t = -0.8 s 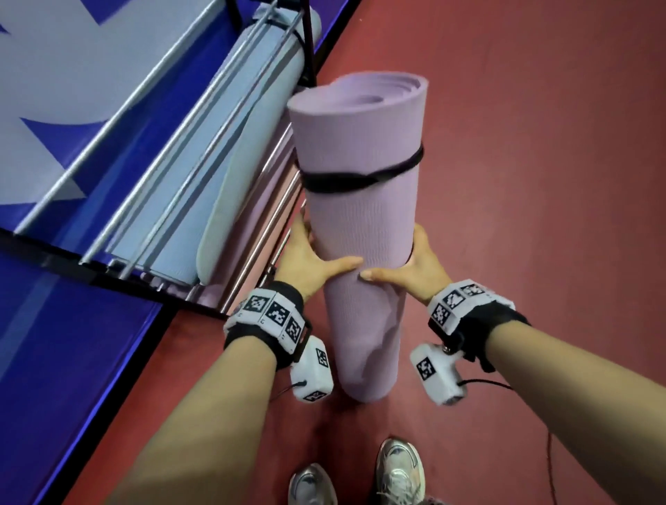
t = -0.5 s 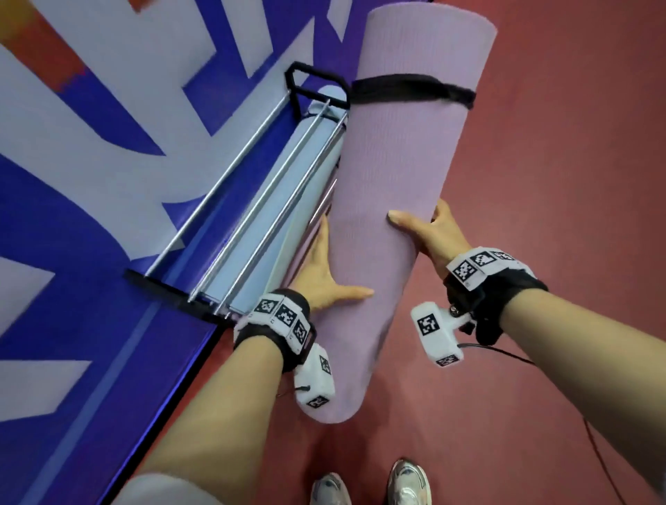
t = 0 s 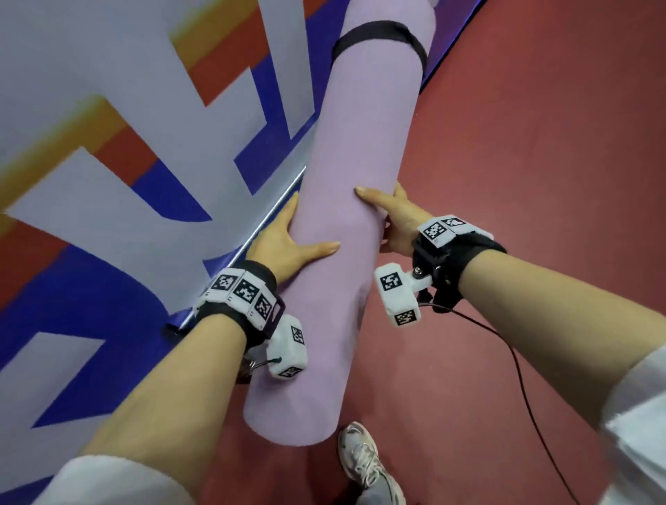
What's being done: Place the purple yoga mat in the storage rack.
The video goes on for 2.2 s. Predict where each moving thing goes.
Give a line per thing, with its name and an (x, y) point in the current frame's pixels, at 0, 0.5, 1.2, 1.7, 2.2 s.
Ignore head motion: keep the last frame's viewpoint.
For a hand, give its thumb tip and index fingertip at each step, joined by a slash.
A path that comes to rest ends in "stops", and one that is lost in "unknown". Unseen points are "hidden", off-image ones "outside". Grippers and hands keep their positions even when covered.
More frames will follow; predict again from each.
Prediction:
rolled purple yoga mat: (341, 208) (309, 176) (291, 169) (292, 177) (288, 173)
left hand: (343, 244)/(311, 188) (311, 194)/(283, 143) (290, 224)/(261, 169) (296, 225)/(268, 170) (283, 221)/(254, 181)
right hand: (353, 190)/(371, 181) (318, 149)/(336, 159) (284, 172)/(325, 192) (295, 184)/(315, 194) (294, 187)/(328, 181)

